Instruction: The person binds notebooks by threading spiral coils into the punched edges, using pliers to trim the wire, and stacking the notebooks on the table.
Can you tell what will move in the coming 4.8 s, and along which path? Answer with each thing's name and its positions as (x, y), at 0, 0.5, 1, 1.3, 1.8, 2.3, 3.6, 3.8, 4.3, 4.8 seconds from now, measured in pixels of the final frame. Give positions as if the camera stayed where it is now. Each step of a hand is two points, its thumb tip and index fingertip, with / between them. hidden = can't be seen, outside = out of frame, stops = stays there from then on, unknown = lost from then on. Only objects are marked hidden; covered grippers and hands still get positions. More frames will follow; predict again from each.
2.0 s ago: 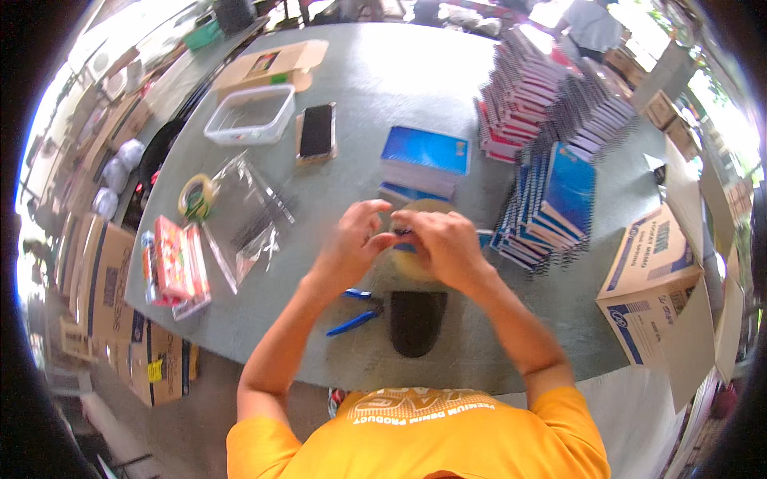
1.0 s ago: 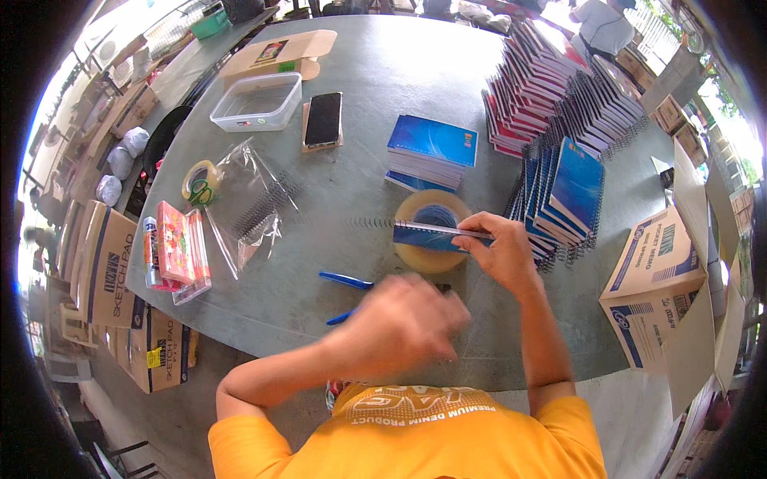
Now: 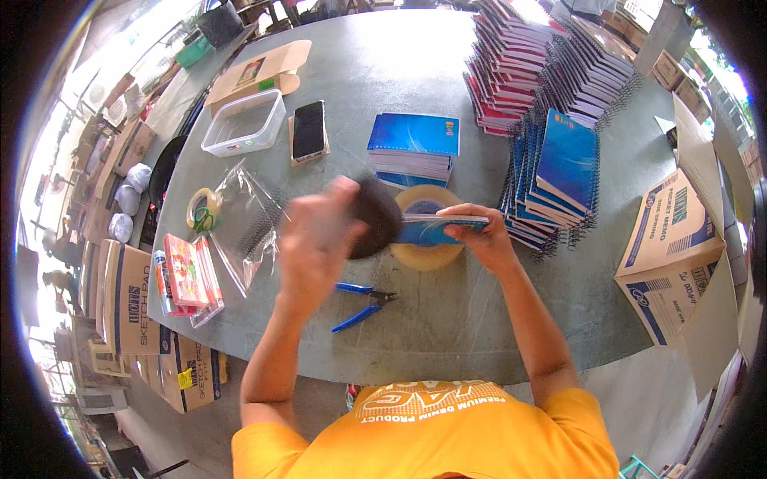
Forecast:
blue notebook: (434, 229) (434, 224) (431, 230) (413, 229) (436, 228) (436, 237) (430, 237) (420, 237) (421, 228) (426, 232)
black rubber pad: (369, 218) (398, 282) (424, 340) (424, 340) (424, 340) (337, 257) (410, 293) (407, 298) (419, 320) (371, 231)
black spiral coil: (410, 217) (364, 231) (355, 240) (372, 218) (365, 217) (409, 227) (406, 229) (380, 226) (370, 215) (410, 222)
left hand: (365, 240)/(372, 200) (483, 398)/(484, 327) outside/(562, 433) (373, 238)/(361, 215) (408, 287)/(398, 261) (330, 254)/(310, 231) (400, 252)/(390, 232) (408, 292)/(391, 261) (412, 310)/(403, 271) (362, 240)/(363, 208)
right hand: (442, 232)/(439, 215) (445, 234)/(440, 219) (442, 235)/(438, 221) (428, 229)/(413, 208) (400, 220)/(405, 211) (451, 241)/(451, 226) (436, 240)/(429, 228) (432, 237)/(426, 227) (435, 220)/(428, 215) (434, 229)/(427, 222)

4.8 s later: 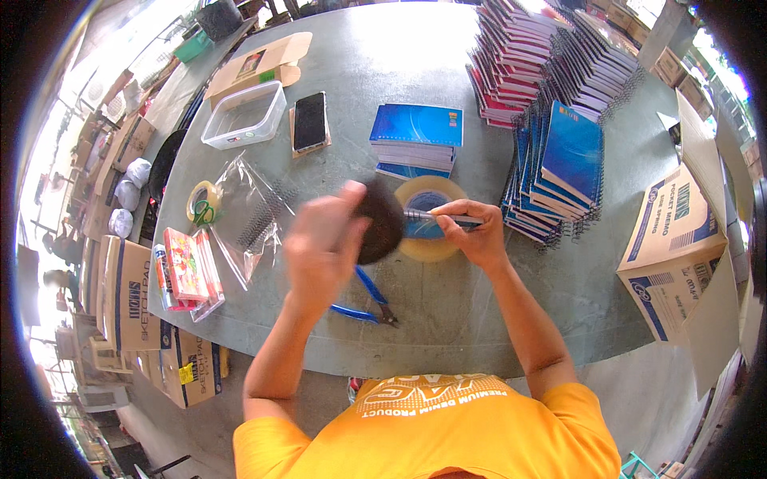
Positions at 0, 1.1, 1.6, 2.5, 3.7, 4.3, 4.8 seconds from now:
blue notebook: (429, 223) (449, 226) (434, 225) (442, 228) (430, 226) (445, 238) (473, 203)
black rubber pad: (374, 222) (431, 243) (435, 308) (425, 304) stops
black spiral coil: (413, 213) (372, 208) (420, 221) (441, 219) (410, 209) (448, 235) (474, 207)
left hand: (365, 231)/(366, 198) (410, 237)/(428, 215) (431, 288)/(434, 264) (431, 231)/(424, 208) (472, 243)/(480, 225) (462, 254)/(462, 233) (450, 231)/(447, 197)
right hand: (437, 220)/(431, 213) (467, 208)/(429, 222) (434, 232)/(430, 212) (455, 225)/(446, 211) (469, 238)/(469, 229) (456, 245)/(455, 227) (504, 226)/(501, 206)

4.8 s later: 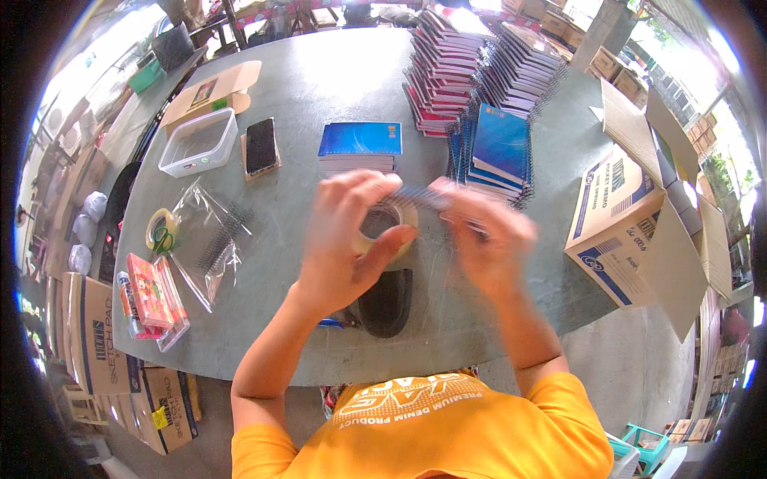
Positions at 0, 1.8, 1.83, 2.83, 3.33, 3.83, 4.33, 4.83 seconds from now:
blue notebook: (419, 198) (512, 143) stops
blue notebook: (361, 139) (364, 223) (365, 222) (389, 216) (398, 223) (397, 220) (388, 217) (379, 224)
black spiral coil: hidden (237, 212) (240, 211) (308, 197) (330, 230) (341, 227) (325, 222) (330, 227)
left hand: (401, 216)/(395, 185) (252, 226)/(257, 218) (256, 227)/(260, 217) (312, 202)/(309, 188) (340, 233)/(336, 223) (351, 223)/(340, 218) (332, 229)/(324, 208) (383, 299)/(361, 280)
right hand: (448, 208)/(443, 189) (374, 224)/(363, 212) (373, 223)/(362, 210) (335, 226)/(361, 217) (353, 234)/(367, 216) (362, 226)/(369, 220) (349, 221)/(348, 210) (380, 225)/(383, 207)

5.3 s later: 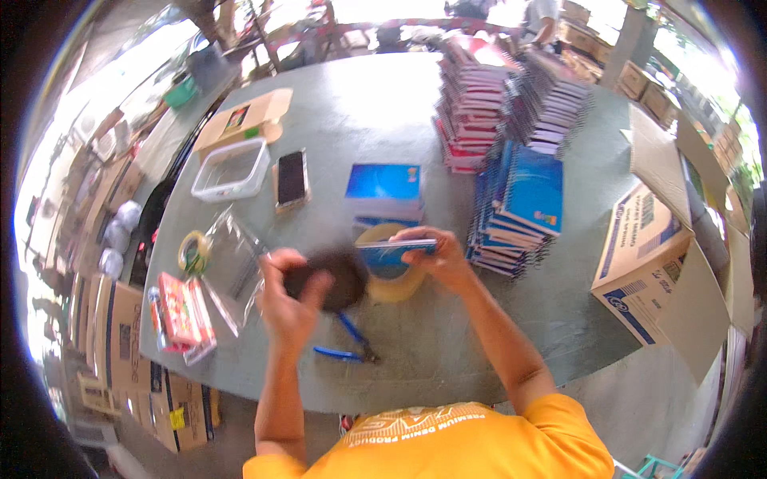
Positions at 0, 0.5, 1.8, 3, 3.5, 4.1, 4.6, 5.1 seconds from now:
blue notebook: (393, 253) (397, 257) (384, 256) (417, 261) (382, 253) (444, 182) (541, 187) (533, 186)
black rubber pad: (331, 280) (342, 275) (409, 344) (403, 342) stops
black spiral coil: (378, 244) (383, 252) (365, 252) (427, 248) (370, 256) (430, 160) hidden hidden
left hand: (345, 282)/(327, 268) (333, 275)/(336, 248) (401, 328)/(401, 311) (421, 257)/(423, 241) (426, 264)/(429, 254) (410, 201)/(405, 175) (512, 208)/(517, 171) (370, 215)/(377, 197)
right hand: (399, 255)/(397, 241) (399, 261)/(393, 247) (394, 263)/(385, 245) (420, 262)/(422, 261) (419, 264)/(418, 254) (558, 210)/(554, 187) (609, 227)/(619, 202) (434, 259)/(429, 249)

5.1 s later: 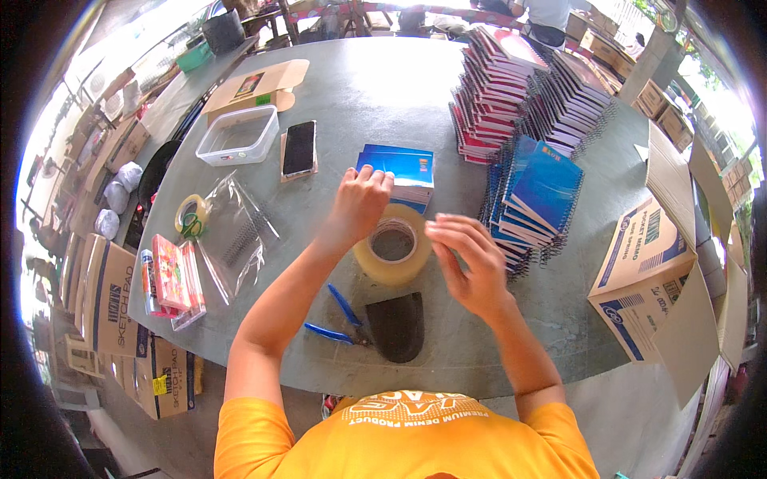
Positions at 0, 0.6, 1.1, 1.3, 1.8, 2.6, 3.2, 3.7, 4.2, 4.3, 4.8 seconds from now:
blue notebook: (398, 164) (400, 158) (397, 233) (400, 237) (373, 246) (384, 240) (400, 242) (394, 244) stops
black spiral coil: hidden hidden hidden hidden (247, 235) (284, 252) (344, 241) (343, 242) (325, 240) (331, 238) (345, 240)
left hand: (373, 194)/(382, 176) (377, 170)/(383, 167) (390, 246)/(385, 229) (394, 254)/(390, 237) (255, 250)/(250, 248) (281, 234)/(283, 221) (350, 246)/(348, 240) (344, 237)/(340, 231) (337, 237)/(333, 230) (340, 239)/(337, 230) (399, 329)/(395, 295)
right hand: (438, 244)/(433, 234) (419, 225)/(423, 202) (397, 240)/(403, 230) (406, 242)/(415, 224) (387, 241)/(386, 228) (373, 243)/(378, 229) (359, 244)/(375, 233) (365, 244)/(367, 233) (360, 237)/(362, 225) (358, 235)/(360, 224) (410, 242)/(418, 227)

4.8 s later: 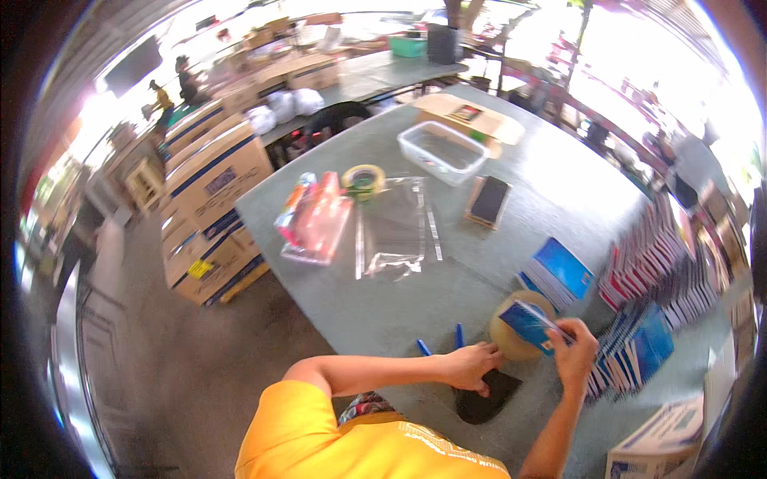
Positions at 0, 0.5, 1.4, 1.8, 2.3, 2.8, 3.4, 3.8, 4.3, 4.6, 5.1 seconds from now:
blue notebook: (533, 326) (528, 322) (535, 331) (536, 331) (537, 329) (514, 317) (523, 328) (524, 335) (521, 322) (533, 326) (532, 329)
black rubber pad: (485, 396) (495, 277) (529, 306) (519, 298) (521, 312) (496, 364) (496, 364) (496, 364) (490, 359) (507, 296) (524, 305)
black spiral coil: (497, 299) (506, 296) (533, 316) (535, 319) (538, 321) (530, 321) (519, 320) (518, 320) (501, 302) (536, 303) (538, 323)
left hand: (479, 390)/(495, 364) (486, 298)/(506, 272) (509, 292)/(531, 271) (503, 307)/(527, 287) (512, 316)/(528, 296) (511, 302)/(517, 297) (513, 322)/(519, 314) (514, 322)/(519, 314) (489, 355)/(495, 322) (501, 307)/(503, 283) (509, 317)/(529, 295)
right hand: (542, 332)/(553, 325) (532, 333)/(537, 318) (532, 335)/(536, 321) (531, 335)/(535, 320) (530, 333)/(535, 316) (515, 314)/(524, 309) (522, 324)/(527, 321) (525, 327)/(529, 318) (524, 320)/(536, 309) (543, 336)/(556, 318) (532, 341)/(540, 325)

